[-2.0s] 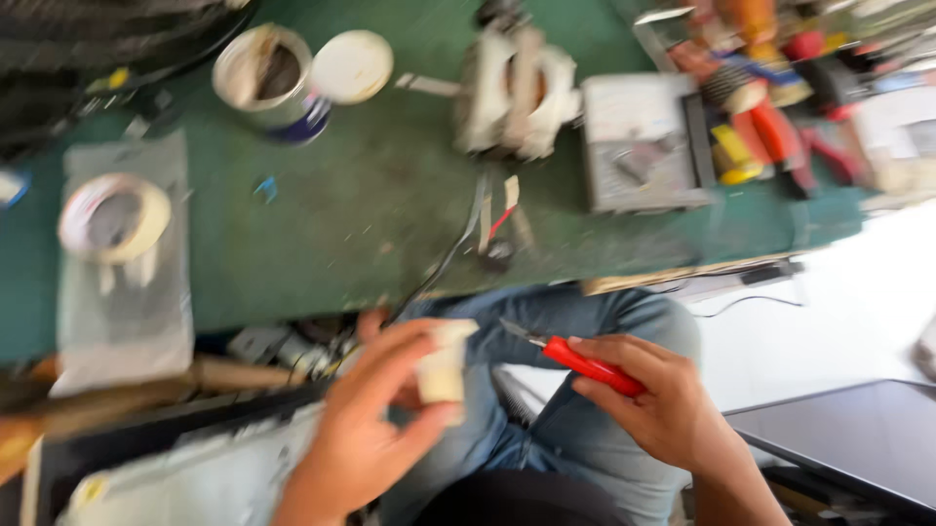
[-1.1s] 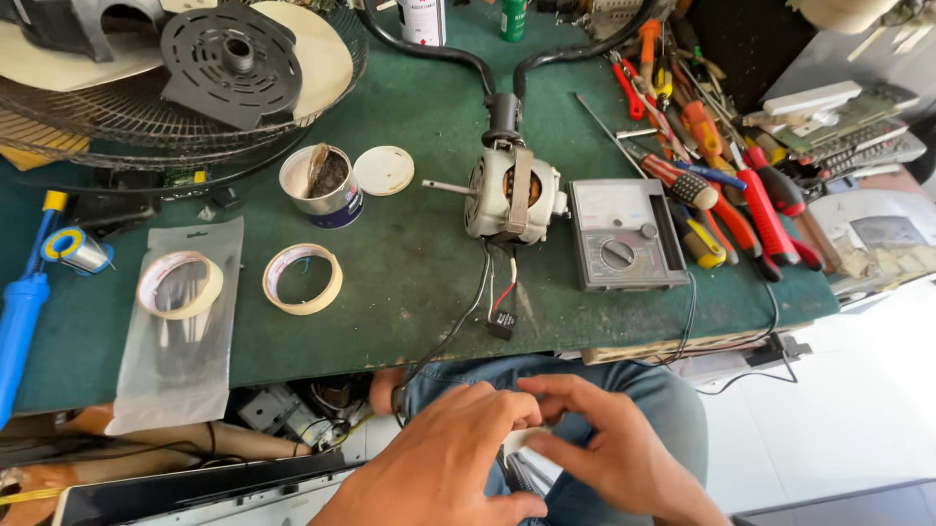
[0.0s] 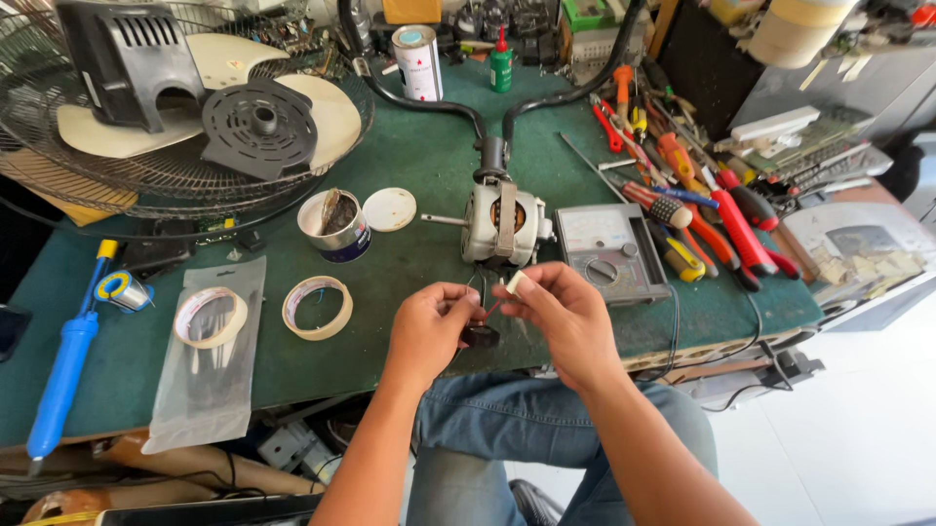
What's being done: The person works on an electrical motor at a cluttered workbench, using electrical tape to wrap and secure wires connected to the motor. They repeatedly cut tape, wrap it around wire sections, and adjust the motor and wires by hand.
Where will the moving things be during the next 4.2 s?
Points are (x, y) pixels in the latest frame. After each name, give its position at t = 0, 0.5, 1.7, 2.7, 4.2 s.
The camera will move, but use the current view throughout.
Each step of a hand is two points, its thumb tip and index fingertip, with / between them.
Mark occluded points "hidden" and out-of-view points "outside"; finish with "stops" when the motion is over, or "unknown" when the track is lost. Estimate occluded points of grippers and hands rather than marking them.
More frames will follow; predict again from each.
small piece of masking tape: (515, 282) (497, 291) (498, 302) (482, 293) (466, 283)
left hand: (474, 300)/(477, 299) (478, 308)/(482, 302) (485, 306)/(489, 289) (473, 308)/(476, 292) (479, 308)/(458, 290)
right hand: (520, 282)/(519, 284) (500, 291)/(502, 292) (493, 290)/(495, 296) (487, 297)/(489, 296) (477, 288)/(473, 288)

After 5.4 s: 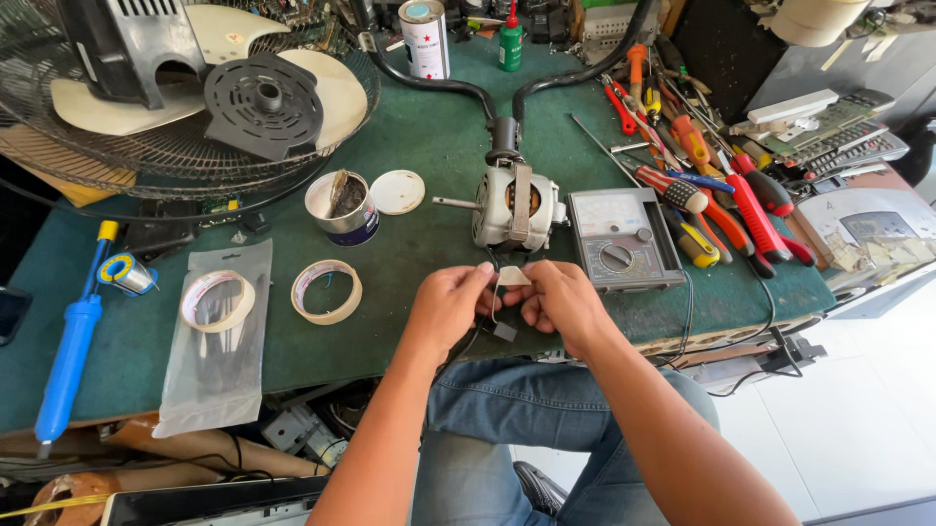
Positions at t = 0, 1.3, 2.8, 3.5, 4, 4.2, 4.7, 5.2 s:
small piece of masking tape: (510, 276) (505, 282) (491, 282) (483, 268) (483, 275) (484, 279) (500, 281) (495, 292)
left hand: (491, 272)/(499, 282) (498, 278)/(487, 268) (480, 297)/(465, 264) (489, 301)/(453, 282) (491, 304)/(455, 271) (489, 307)/(456, 273) (485, 313)/(459, 276) (484, 316)/(464, 283)
right hand: (526, 265)/(508, 285) (510, 288)/(503, 309) (505, 286)/(497, 302) (494, 276)/(486, 274) (498, 271)/(491, 272) (496, 276)/(487, 277) (489, 283)/(500, 303) (501, 292)/(505, 294)

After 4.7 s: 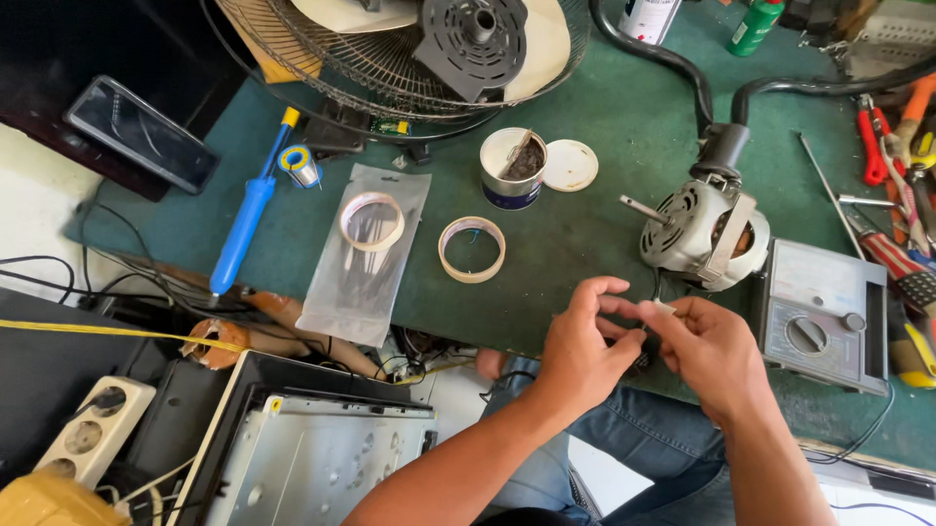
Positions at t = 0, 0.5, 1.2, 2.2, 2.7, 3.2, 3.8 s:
small piece of masking tape: (661, 308) (649, 316) (650, 307) (683, 309) (672, 312) stops
black capacitor with wires: (641, 357) (636, 360) (657, 365) (657, 357) (677, 373) (666, 366) (652, 358)
left hand: (638, 339)/(625, 290) (633, 340)/(620, 295) (651, 344)/(625, 322) (607, 361)/(624, 336) (666, 310)/(656, 310) (679, 315)/(669, 315) (669, 303)/(658, 307)
right hand: (648, 306)/(650, 329) (657, 320)/(657, 321) (666, 308)/(642, 307) (671, 312)/(688, 324) (668, 328)/(680, 329) (666, 327)/(676, 327) (846, 408)/(894, 380)

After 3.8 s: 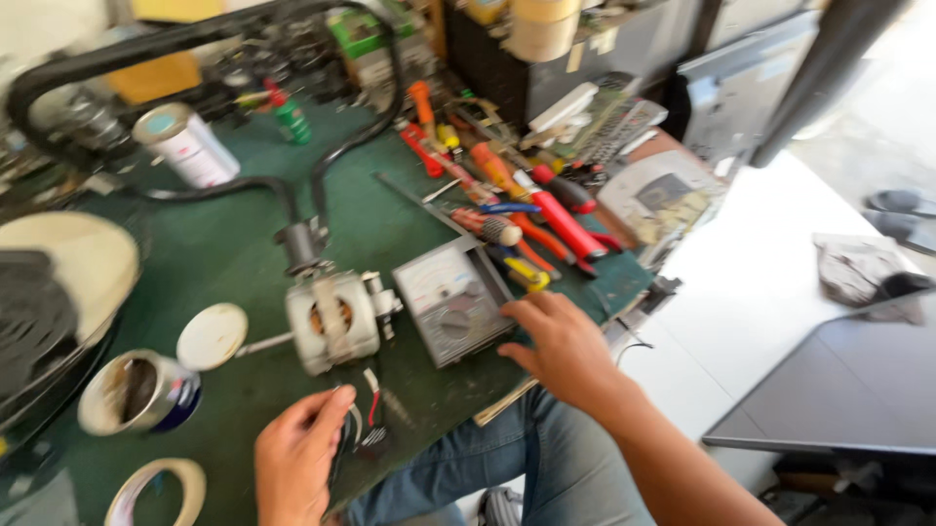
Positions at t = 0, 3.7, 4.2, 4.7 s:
left hand: (344, 392)/(347, 396) outside outside outside

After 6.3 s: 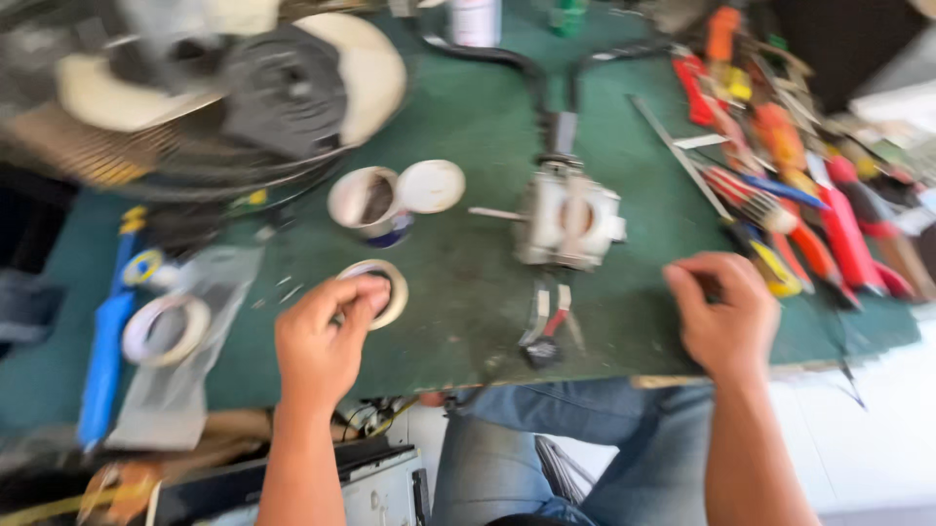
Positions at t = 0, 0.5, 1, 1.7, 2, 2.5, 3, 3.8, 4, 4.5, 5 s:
black capacitor with wires: (540, 352) (540, 352) (540, 352) (557, 358) (630, 286) (627, 273) (606, 299) (604, 296) (597, 300) (576, 357) (576, 357)
silver fan motor: (569, 218) (569, 218) (569, 218) (569, 218) (569, 218) (569, 218) (569, 218) (547, 213) (516, 210) (519, 211) (527, 199)
left hand: (379, 293)/(382, 290) (616, 347)/(595, 334) (533, 310)/(525, 299) (525, 349)/(521, 325) (499, 333)/(499, 315) (508, 340)/(508, 323) (520, 287)/(518, 273) (488, 224)/(493, 211) (470, 224)/(479, 207) (465, 214)/(474, 210) (464, 204)/(479, 202)
right hand: (673, 268)/(679, 271) (649, 354)/(638, 345) (666, 282)/(669, 277) (559, 365)/(569, 343) (636, 295)/(648, 265) (651, 276)/(646, 245) (608, 319)/(608, 282) (609, 312)/(605, 276) (603, 318)/(600, 281) (608, 308)/(605, 286) (623, 259)/(632, 226)

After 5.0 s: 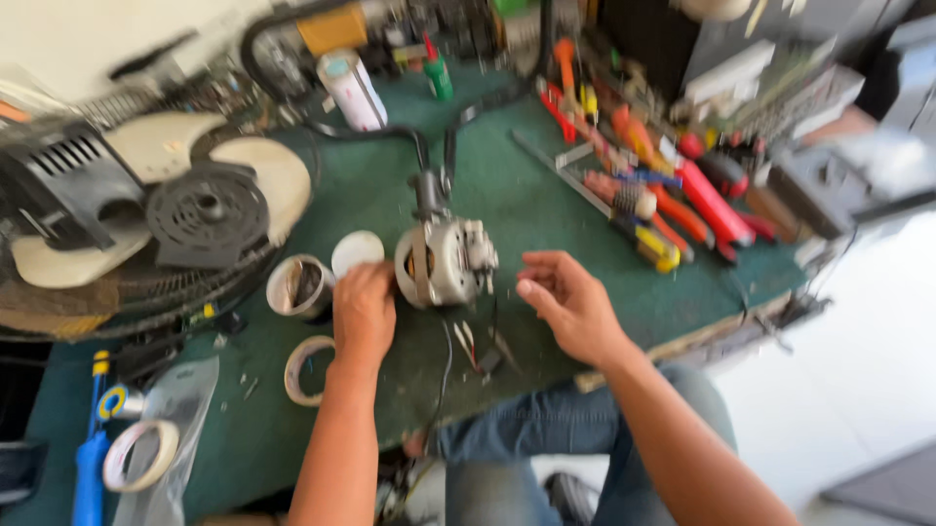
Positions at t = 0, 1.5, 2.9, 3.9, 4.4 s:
silver fan motor: (445, 263) (494, 280) (488, 279) stops
left hand: (388, 282)/(400, 276) (416, 292)/(421, 312) (418, 305)/(415, 294) unknown
right hand: (523, 296)/(525, 266) (546, 307)/(549, 290) (563, 274)/(565, 270) (574, 273)/(575, 272) (559, 279)/(559, 278)

